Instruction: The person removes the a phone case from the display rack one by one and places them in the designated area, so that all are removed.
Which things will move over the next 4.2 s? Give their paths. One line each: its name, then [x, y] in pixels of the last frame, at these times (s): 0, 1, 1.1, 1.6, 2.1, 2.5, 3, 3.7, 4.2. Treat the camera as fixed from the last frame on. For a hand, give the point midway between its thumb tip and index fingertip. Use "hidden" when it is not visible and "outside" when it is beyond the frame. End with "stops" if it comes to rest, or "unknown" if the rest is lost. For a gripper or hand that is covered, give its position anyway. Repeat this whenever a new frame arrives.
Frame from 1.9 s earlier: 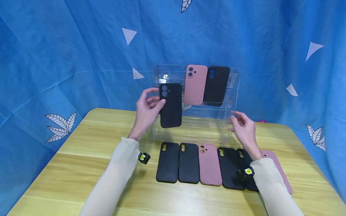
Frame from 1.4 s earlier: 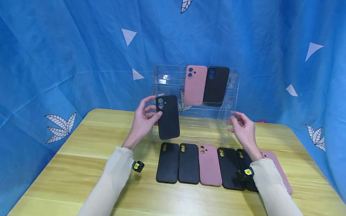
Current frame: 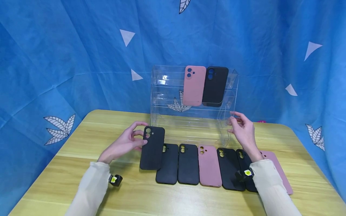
black phone case: [152, 148] [146, 161] stops
left hand: [150, 132] [145, 145] [146, 145] [147, 147] [148, 137] [151, 129] [162, 115] [181, 96] [186, 87]

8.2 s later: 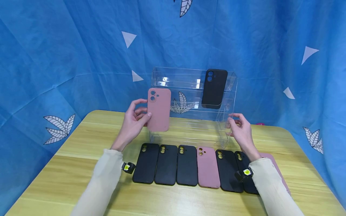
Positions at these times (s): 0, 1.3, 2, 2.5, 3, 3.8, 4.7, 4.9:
pink phone case: [159, 110] [140, 130] [131, 141] [126, 154] [128, 158] [128, 159] [132, 155] [132, 155]
left hand: [150, 107] [133, 124] [126, 132] [123, 142] [125, 147] [126, 151] [136, 130] [141, 126]

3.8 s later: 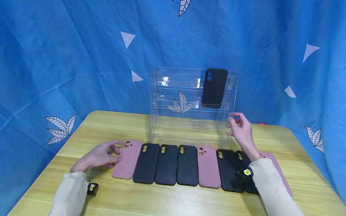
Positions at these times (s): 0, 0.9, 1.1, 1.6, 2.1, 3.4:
left hand: [126, 151] [136, 130] [140, 126] [153, 116] [169, 107] [200, 88]

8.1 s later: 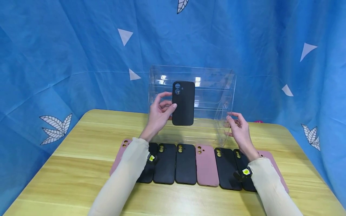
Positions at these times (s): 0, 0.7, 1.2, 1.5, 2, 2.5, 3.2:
black phone case: [183, 103] [168, 110] [159, 115] [153, 118] [138, 125] [123, 134] [106, 149]
left hand: [175, 99] [160, 105] [151, 109] [145, 112] [132, 119] [117, 128] [102, 140]

